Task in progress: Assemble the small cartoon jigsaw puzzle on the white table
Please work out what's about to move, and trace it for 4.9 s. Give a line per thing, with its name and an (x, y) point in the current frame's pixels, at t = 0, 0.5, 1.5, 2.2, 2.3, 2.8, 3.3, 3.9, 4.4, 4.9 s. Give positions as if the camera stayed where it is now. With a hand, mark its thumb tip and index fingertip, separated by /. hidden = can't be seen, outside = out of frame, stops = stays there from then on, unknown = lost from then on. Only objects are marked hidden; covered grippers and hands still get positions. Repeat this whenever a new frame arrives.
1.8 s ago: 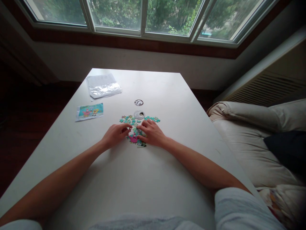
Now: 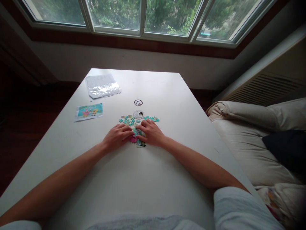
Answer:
small teal jigsaw piece: hidden hidden hidden (129, 116) (130, 113) (145, 124) (144, 130) (140, 140) (139, 142) (138, 145)
right hand: (136, 137)/(136, 129) (137, 137)/(136, 129) (129, 116)/(129, 114) (130, 114)/(128, 113) (131, 114)/(129, 110) (146, 124)/(147, 122) (146, 126)/(148, 126) (142, 141)/(139, 140) (140, 143)/(140, 141) (144, 138)/(143, 139)

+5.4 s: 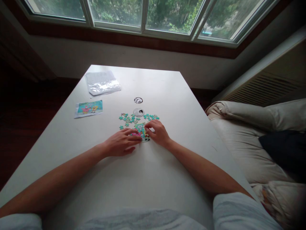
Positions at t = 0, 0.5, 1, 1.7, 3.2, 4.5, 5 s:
small teal jigsaw piece: hidden hidden (122, 115) (123, 115) (123, 115) (134, 138) (135, 139)
left hand: (134, 147)/(142, 143) (132, 144)/(142, 144) (122, 112)/(122, 112) (124, 114)/(123, 114) (125, 117)/(128, 114) (135, 138)/(134, 140) (136, 139)/(134, 140)

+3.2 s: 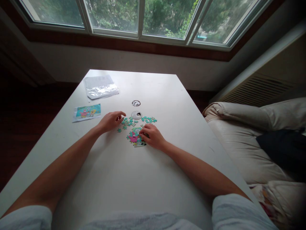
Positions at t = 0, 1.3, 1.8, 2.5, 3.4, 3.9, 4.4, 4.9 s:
small teal jigsaw piece: (120, 118) (132, 140) (132, 142) hidden hidden hidden hidden hidden
left hand: (123, 120)/(126, 117) (132, 141)/(132, 143) (133, 142)/(131, 143) (130, 148)/(133, 149) (131, 152)/(135, 152) (131, 154)/(138, 151) (133, 152)/(138, 151) (132, 147)/(136, 147)
right hand: (140, 135)/(140, 136) (140, 135)/(140, 136) (140, 135)/(140, 136) (140, 135)/(140, 136) (154, 119)/(153, 121) (154, 128)/(155, 127) (146, 128)/(141, 124) (146, 129)/(146, 127)

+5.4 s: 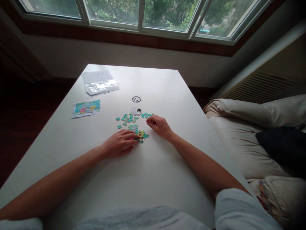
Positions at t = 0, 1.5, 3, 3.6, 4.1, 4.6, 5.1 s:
small teal jigsaw piece: hidden hidden hidden (127, 126) (125, 126) (124, 129) (128, 141)
left hand: (133, 147)/(139, 144) (127, 131)/(130, 131) (124, 130)/(126, 129) (125, 127)/(129, 125) (124, 128)/(126, 126) (123, 129)/(124, 128) (126, 140)/(128, 142)
right hand: (148, 123)/(147, 123) (145, 126)/(143, 125) (146, 126)/(146, 124) (145, 126)/(145, 125) (142, 129)/(142, 128) (139, 141)/(136, 133) (140, 139)/(137, 132)

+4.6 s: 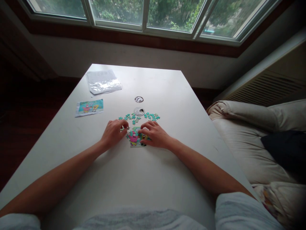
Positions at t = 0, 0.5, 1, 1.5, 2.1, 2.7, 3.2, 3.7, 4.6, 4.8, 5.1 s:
partly assembled cartoon puzzle: (138, 137) (139, 136) (139, 136) (139, 136) (139, 136) (139, 136) (139, 135) (139, 138) (133, 137) stops
small teal jigsaw piece: (127, 128) (131, 141) (131, 141) (131, 142) (131, 143) (131, 143) hidden hidden hidden hidden hidden
left hand: (126, 128)/(127, 128) (128, 140)/(130, 142) (129, 141)/(130, 142) (131, 141)/(130, 143) (127, 135)/(124, 137) (127, 136)/(125, 132) (131, 137)/(134, 131) (140, 152)/(143, 147) (137, 151)/(140, 146) (137, 151)/(140, 147) (137, 150)/(141, 144)
right hand: (141, 142)/(138, 133) (142, 140)/(140, 132) (142, 140)/(140, 132) (142, 139)/(140, 131) (153, 124)/(152, 124) (152, 127)/(153, 123) (151, 122)/(153, 119) (136, 123)/(134, 121) stops

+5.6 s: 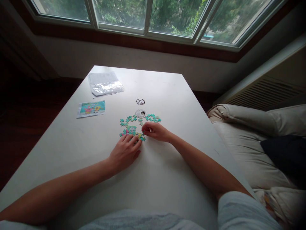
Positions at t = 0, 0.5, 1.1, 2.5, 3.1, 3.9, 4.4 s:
small teal jigsaw piece: (143, 131) (142, 132) (143, 132) (154, 128) stops
left hand: (138, 150)/(142, 143) (139, 150)/(143, 142) (139, 150)/(143, 142) (140, 149)/(146, 140) (139, 145)/(142, 140) (136, 143)/(140, 138) (136, 142)/(140, 138)
right hand: (145, 133)/(143, 133) (144, 134)/(142, 134) (143, 134)/(142, 132) (156, 131)/(156, 128) (157, 125)/(155, 124) (153, 127)/(151, 126) (153, 126)/(151, 126)

